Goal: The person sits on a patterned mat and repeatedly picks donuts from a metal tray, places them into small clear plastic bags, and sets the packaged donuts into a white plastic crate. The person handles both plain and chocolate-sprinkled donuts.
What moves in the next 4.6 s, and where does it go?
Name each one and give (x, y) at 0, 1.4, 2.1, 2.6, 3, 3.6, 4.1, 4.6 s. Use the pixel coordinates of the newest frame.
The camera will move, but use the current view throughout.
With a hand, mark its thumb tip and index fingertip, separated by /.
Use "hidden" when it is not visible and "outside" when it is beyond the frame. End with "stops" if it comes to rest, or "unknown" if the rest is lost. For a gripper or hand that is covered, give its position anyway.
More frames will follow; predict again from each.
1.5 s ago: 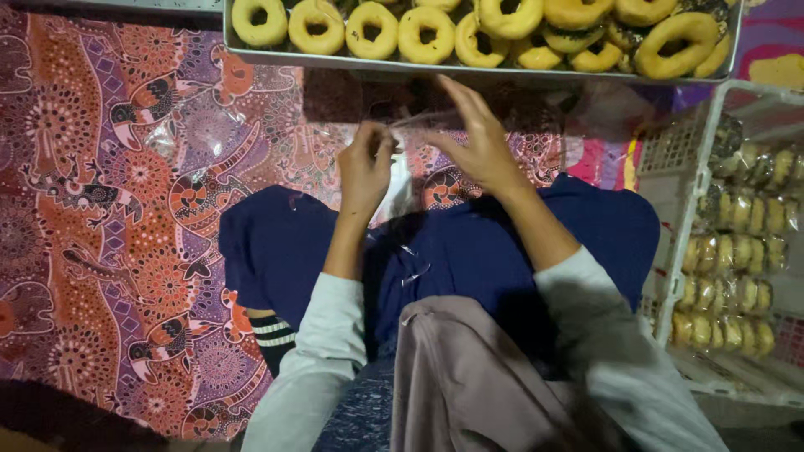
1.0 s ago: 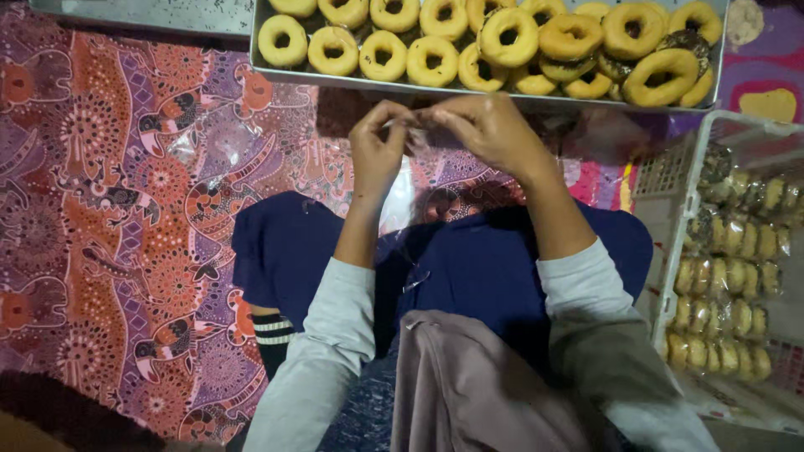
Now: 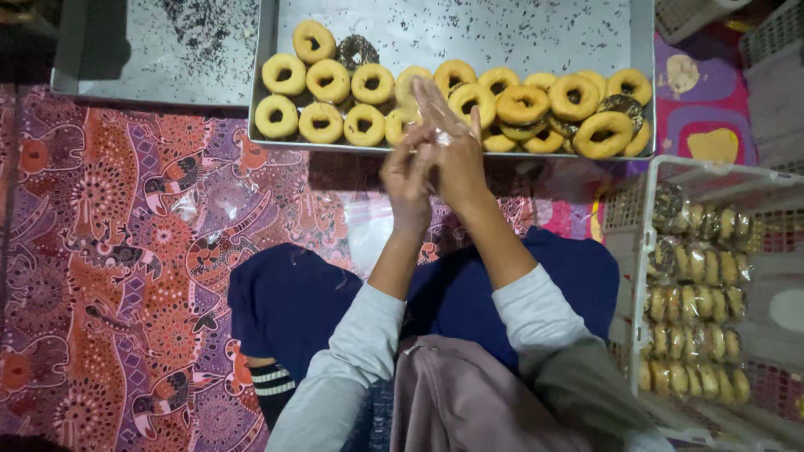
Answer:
chocolate-sprinkled donut: (472, 104) (430, 173) (333, 241) (310, 340) (315, 335) (321, 325) (318, 325) (334, 238)
small clear plastic bag: (433, 126) (379, 135) (337, 238) (315, 330) (321, 329) (325, 318) (321, 319) (334, 245)
left hand: (413, 139)/(410, 120) (340, 114)/(354, 110) (353, 261)/(321, 238) (288, 313)/(305, 310) (298, 300)/(307, 294) (308, 308)/(307, 294) (301, 308)/(303, 295) (338, 300)/(311, 274)
right hand: (407, 143)/(411, 99) (430, 195)/(455, 136) (344, 247)/(346, 220) (317, 313)/(314, 306) (307, 311)/(292, 300) (325, 300)/(313, 286) (318, 307)/(308, 291) (349, 270)/(343, 256)

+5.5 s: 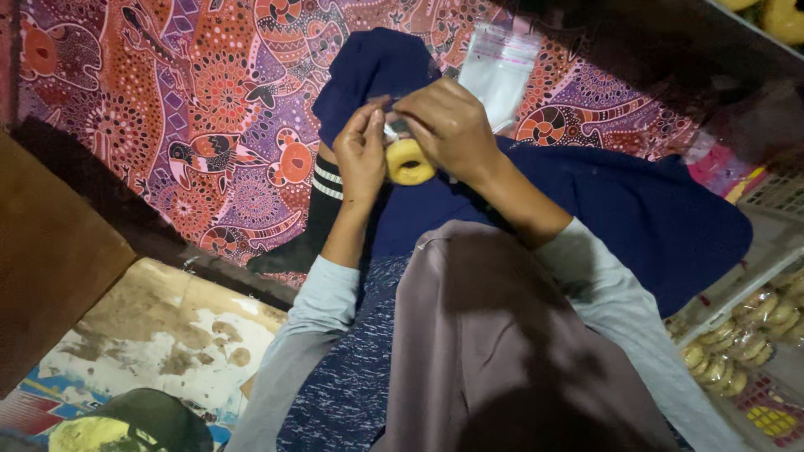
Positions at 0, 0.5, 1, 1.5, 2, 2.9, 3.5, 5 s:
chocolate-sprinkled donut: (410, 162) (400, 154) (415, 159) (401, 99) (557, 93) (588, 101) stops
chocolate-sprinkled donut: hidden hidden hidden hidden hidden hidden outside (386, 141)
small clear plastic bag: (408, 151) (402, 130) (417, 141) (400, 99) (555, 93) (588, 101) stops
small clear plastic bag: hidden hidden hidden hidden hidden (610, 29) outside (393, 123)
left hand: (378, 114)/(387, 104) (369, 117)/(378, 101) (373, 126)/(395, 125) (371, 131)/(378, 139) (508, 75)/(508, 62) (583, 28)/outside outside (364, 104)/(374, 97)
right hand: (403, 112)/(401, 100) (466, 70)/(468, 45) (434, 133)/(415, 115) (454, 110)/(451, 118) (575, 73)/(575, 73) (605, 51)/(637, 2) outside (391, 126)/(391, 114)

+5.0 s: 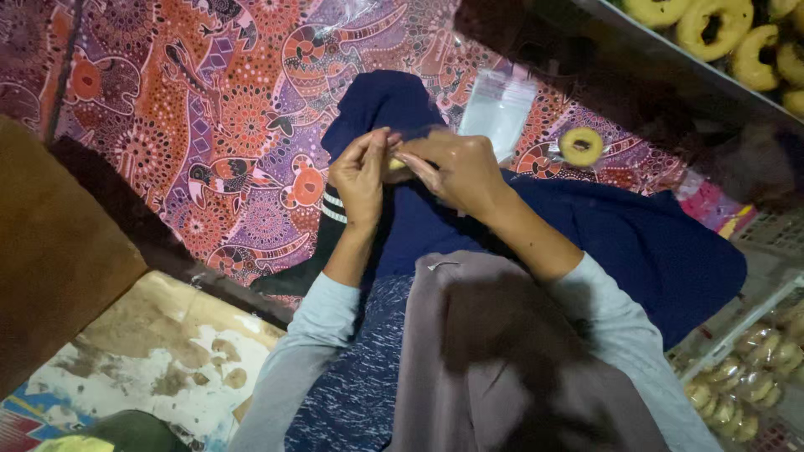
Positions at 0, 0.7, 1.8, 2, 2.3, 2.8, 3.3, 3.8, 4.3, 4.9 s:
chocolate-sprinkled donut: (580, 146) (580, 146) (580, 146) (580, 146) (580, 145) (579, 129) (650, 129) (791, 334) hidden hidden
chocolate-sprinkled donut: (398, 164) (419, 147) (426, 135) (500, 144) (598, 140) (619, 136) (705, 140) outside hidden hidden
small clear plastic bag: (580, 146) (580, 146) (580, 146) (580, 146) (580, 145) (579, 129) (650, 129) (788, 331) hidden hidden
small clear plastic bag: (404, 153) (416, 133) (430, 136) (500, 146) (598, 140) (621, 135) (707, 139) outside hidden hidden
small clear plastic bag: hidden hidden hidden hidden hidden hidden hidden hidden (513, 76) (692, 119)
left hand: (378, 136)/(388, 131) (396, 151)/(389, 132) (403, 146)/(404, 159) (476, 151)/(473, 153) (586, 129)/(571, 141) (623, 154)/(618, 118) (708, 158)/(694, 127) (598, 127)/(614, 98) (501, 75)/(503, 74) (703, 118)/(741, 54)
right hand: (403, 154)/(403, 144) (424, 170)/(423, 137) (466, 151)/(462, 153) (516, 133)/(507, 131) (606, 135)/(626, 129) (670, 156)/(666, 153) (763, 186)/(766, 187) outside (778, 292)/outside (720, 122)/(731, 110)

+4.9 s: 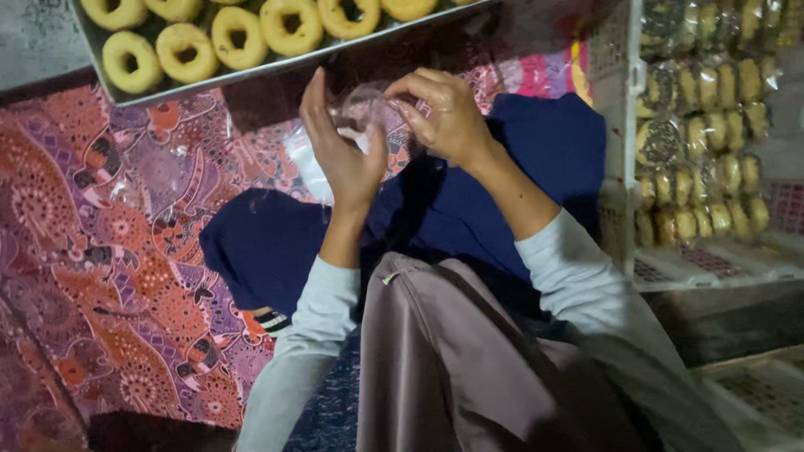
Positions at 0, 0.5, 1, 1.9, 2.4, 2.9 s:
chocolate-sprinkled donut: hidden hidden outside (353, 63) (358, 34) (347, 33)
small clear plastic bag: (368, 119) (387, 92) (293, 26) (318, 48) (353, 41) (342, 46)
left hand: (367, 118)/(322, 79) (400, 123)/(335, 72) (282, 36)/outside (272, 45)/(261, 3) (362, 67)/(335, 31) (348, 109)/(311, 98)
right hand: (399, 96)/(397, 82) (392, 91)/(370, 28) outside (336, 107)/(349, 25) (362, 76)/(380, 12) (342, 84)/(359, 5)

